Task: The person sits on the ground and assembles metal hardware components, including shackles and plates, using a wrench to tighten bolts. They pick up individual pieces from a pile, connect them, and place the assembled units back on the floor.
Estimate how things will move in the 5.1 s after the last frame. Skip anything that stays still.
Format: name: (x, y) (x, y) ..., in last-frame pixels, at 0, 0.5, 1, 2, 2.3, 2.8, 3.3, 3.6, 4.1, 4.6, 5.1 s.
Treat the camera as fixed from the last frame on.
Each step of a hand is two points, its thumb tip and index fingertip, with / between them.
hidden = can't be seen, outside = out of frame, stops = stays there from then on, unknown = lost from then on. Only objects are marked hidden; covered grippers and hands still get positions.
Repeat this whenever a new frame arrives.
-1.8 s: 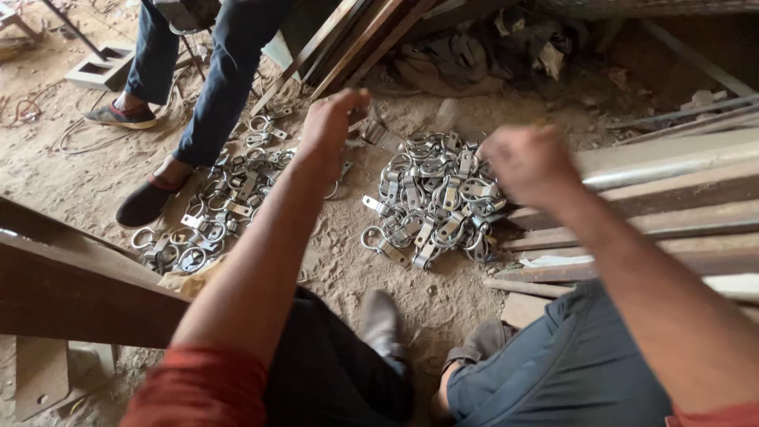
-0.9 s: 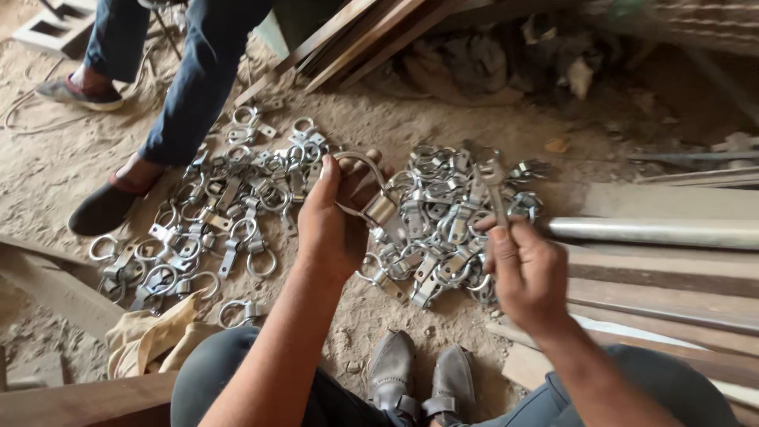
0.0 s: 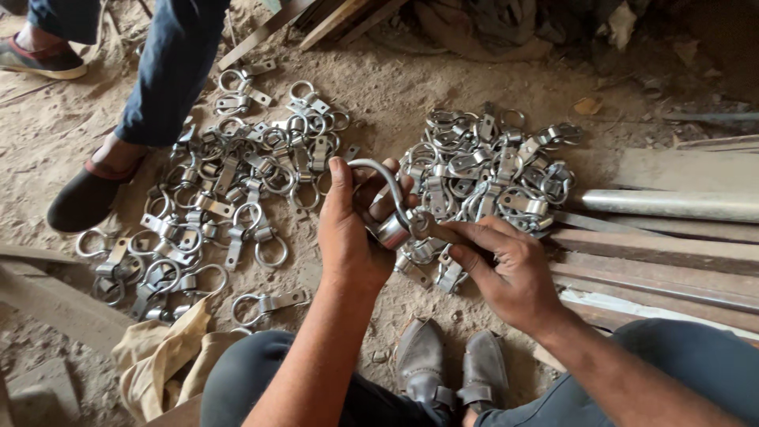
open-ended steel wrench: (451, 235) (417, 230) (421, 253) (428, 260) (430, 257) (451, 236) (455, 250) (448, 238) (487, 229) (481, 241) (513, 225)
steel shackle with hinged plate: (382, 211) (364, 202) (385, 203) (408, 205) (412, 207) (394, 200) (403, 200) (401, 204) (414, 213) (419, 229) (447, 234)
left hand: (329, 163)/(367, 177) (314, 158)/(351, 169) (366, 166)/(376, 182) (411, 178)/(400, 188) (417, 183)/(405, 193) (331, 147)/(388, 141) (339, 168)/(389, 155) (337, 168)/(397, 156) (335, 167)/(413, 148) (398, 174)/(425, 162) (466, 245)/(470, 205)
right hand: (449, 253)/(444, 229) (428, 254)/(420, 243) (424, 264)/(424, 293) (434, 266)/(409, 273) (435, 266)/(410, 276) (464, 255)/(455, 280) (478, 271)/(476, 268) (484, 266)/(471, 263) (465, 256)/(458, 250) (472, 251)/(460, 254) (525, 227)/(486, 225)

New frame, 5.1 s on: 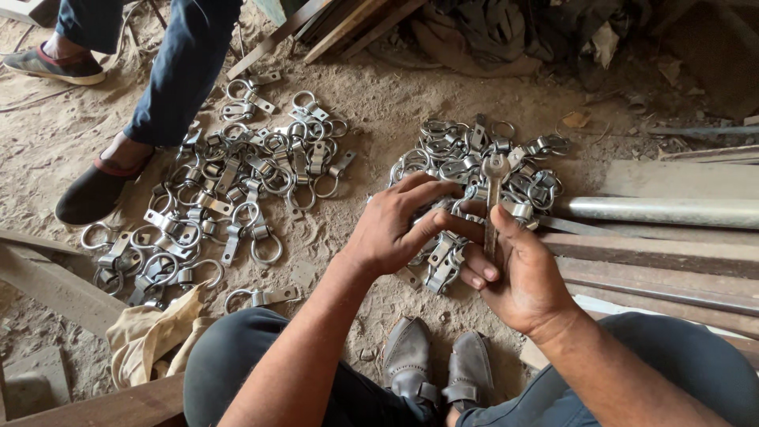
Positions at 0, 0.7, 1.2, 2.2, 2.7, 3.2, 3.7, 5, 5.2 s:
open-ended steel wrench: (492, 208) (462, 237) (507, 239) (503, 186) (487, 184) (547, 232) (458, 206) (489, 244) (429, 242)
steel shackle with hinged plate: (433, 211) (384, 188) (386, 200) (397, 196) (394, 193) (387, 202) (400, 205) (380, 196) (384, 196)
left hand: (448, 217)/(455, 189) (327, 138)/(392, 136) (326, 151)/(387, 146) (343, 149)/(412, 158) (351, 147)/(406, 153) (327, 153)/(394, 154) (339, 156)/(403, 154) (312, 144)/(382, 144) (313, 145)/(381, 143)
right hand: (502, 208)/(469, 209) (461, 244)/(448, 223) (471, 253)/(454, 250) (499, 214)/(479, 223) (498, 221)/(483, 233) (487, 258)/(471, 252) (461, 230)/(445, 242) (462, 268)/(449, 272) (442, 261)/(437, 268)

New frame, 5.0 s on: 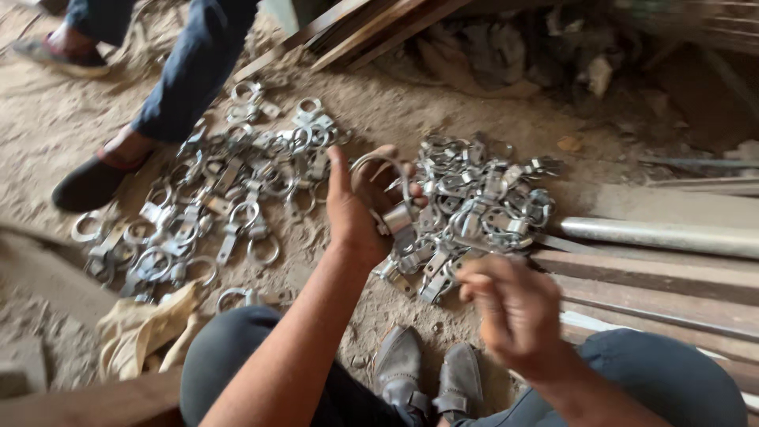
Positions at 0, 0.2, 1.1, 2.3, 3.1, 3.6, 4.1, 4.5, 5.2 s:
open-ended steel wrench: (492, 253) (432, 249) (517, 196) (477, 213) (522, 201) (431, 247) (487, 208) (523, 195) (463, 220)
steel shackle with hinged plate: (389, 202) (392, 202) (425, 196) (394, 203) (417, 199) (394, 209) (407, 218) (417, 201) (422, 217)
left hand: (327, 148)/(394, 153) (328, 149)/(393, 152) (421, 184)/(432, 176) (335, 145)/(401, 146) (420, 185)/(428, 171) (321, 157)/(398, 157) (341, 161)/(418, 161) (383, 170)/(431, 174) (374, 179)/(419, 173)
right hand: (466, 274)/(452, 277) (444, 269)/(439, 275) (511, 225)/(486, 242) (470, 242)/(450, 254) (501, 240)/(477, 254) (448, 272)/(447, 277) (478, 235)/(464, 254) (514, 224)/(497, 249) (465, 245)/(448, 255)

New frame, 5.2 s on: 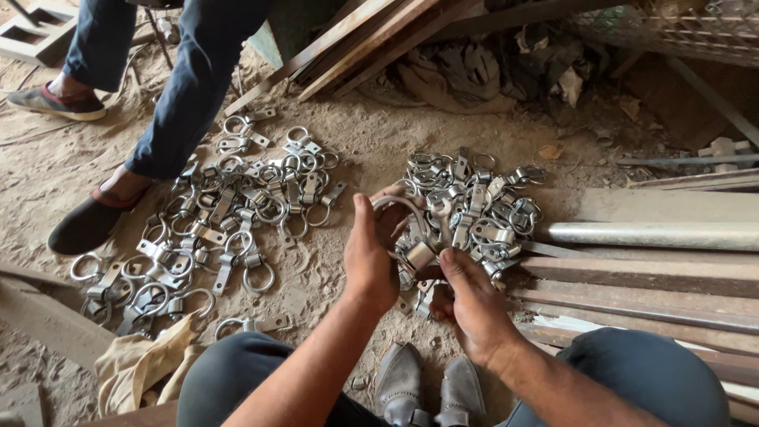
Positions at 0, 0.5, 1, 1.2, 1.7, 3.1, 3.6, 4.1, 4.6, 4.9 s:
open-ended steel wrench: (445, 235) (464, 231) (467, 226) (466, 222) (517, 231) (441, 236) (543, 196) (478, 205) (437, 234) (439, 230)
steel shackle with hinged plate: (406, 235) (425, 235) (424, 230) (414, 230) (397, 215) (393, 212) (399, 217) (403, 222) (390, 240) (408, 249)
left hand: (357, 201)/(400, 193) (400, 211)/(361, 182) (402, 214)/(417, 224) (395, 217)/(408, 223) (380, 203)/(392, 209) (392, 205)/(399, 202) (393, 202)/(401, 197) (407, 202)/(410, 175) (388, 200)/(403, 195) (397, 214)/(411, 203)
right hand: (448, 259)/(434, 270) (439, 264)/(444, 256) (441, 263)/(440, 248) (455, 243)/(448, 237) (495, 253)/(483, 246) (512, 225)/(489, 229) (518, 212)/(497, 230) (470, 235)/(447, 236) (444, 256)/(427, 255) (443, 252)/(427, 257)

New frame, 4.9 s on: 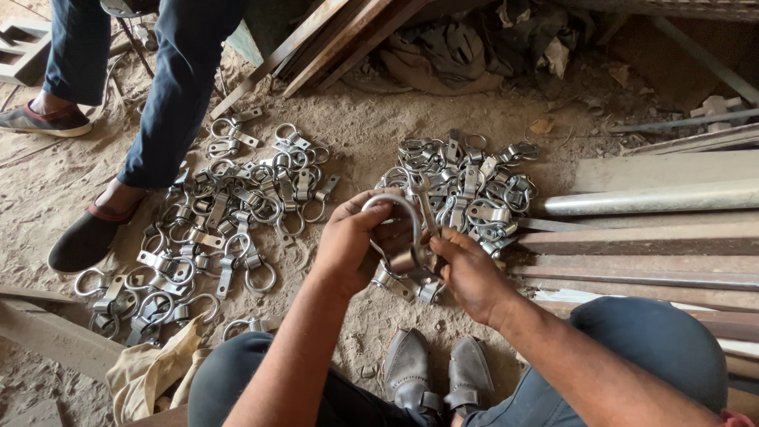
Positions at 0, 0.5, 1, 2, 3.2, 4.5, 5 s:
open-ended steel wrench: (428, 217) (461, 207) (477, 202) (452, 217) (483, 193) (441, 218) (426, 244)
steel shackle with hinged plate: (396, 240) (387, 230) (372, 222) (405, 217) (382, 239) (382, 239) hidden
steel shackle with hinged plate: hidden hidden hidden hidden hidden (284, 157) (331, 231)
left hand: (382, 205)/(396, 192) (339, 186)/(398, 192) (332, 191)/(390, 203) (437, 226)/(425, 223) (330, 234)/(330, 235) (289, 136)/(285, 133) (252, 205)/(307, 178)
right hand: (434, 240)/(419, 245) (466, 223)/(451, 225) (477, 223)/(463, 224) (455, 233)/(442, 238) (489, 205)/(474, 215) (438, 241)/(423, 251) (436, 259)/(433, 273)

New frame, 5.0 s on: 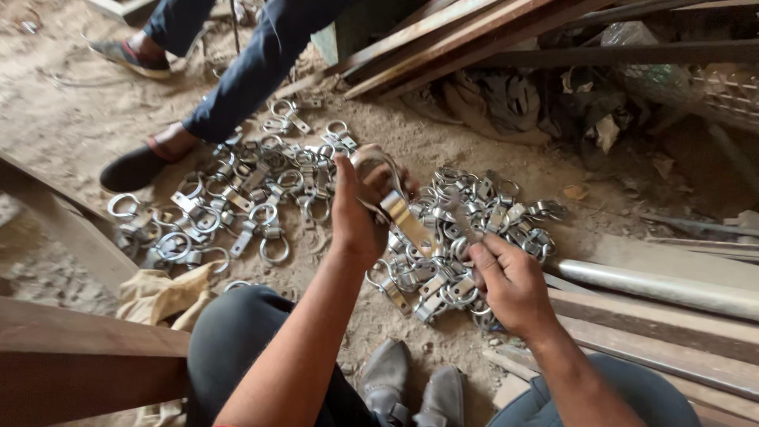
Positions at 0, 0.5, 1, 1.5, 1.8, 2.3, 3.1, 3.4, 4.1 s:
open-ended steel wrench: (465, 235) (447, 236) (566, 289) (488, 220) (524, 211) (496, 222) (508, 241) (496, 255) (571, 221)
steel shackle with hinged plate: (389, 199) (410, 214) (400, 203) (423, 218) (420, 230) (435, 240) (406, 208) (406, 205) (436, 202)
left hand: (334, 157)/(382, 150) (366, 158)/(428, 166) (349, 151)/(413, 160) (366, 159)/(439, 171) (369, 162)/(446, 187) (402, 174)/(456, 206) (352, 167)/(420, 176) (351, 170)/(418, 175) (402, 182)/(451, 197)
right hand: (472, 250)/(463, 263) (482, 258)/(483, 249) (507, 263)/(501, 261) (486, 242)/(468, 257) (514, 232)/(498, 252) (496, 243)/(484, 267) (511, 255)/(491, 274) (482, 271)/(477, 278) (543, 246)/(521, 258)

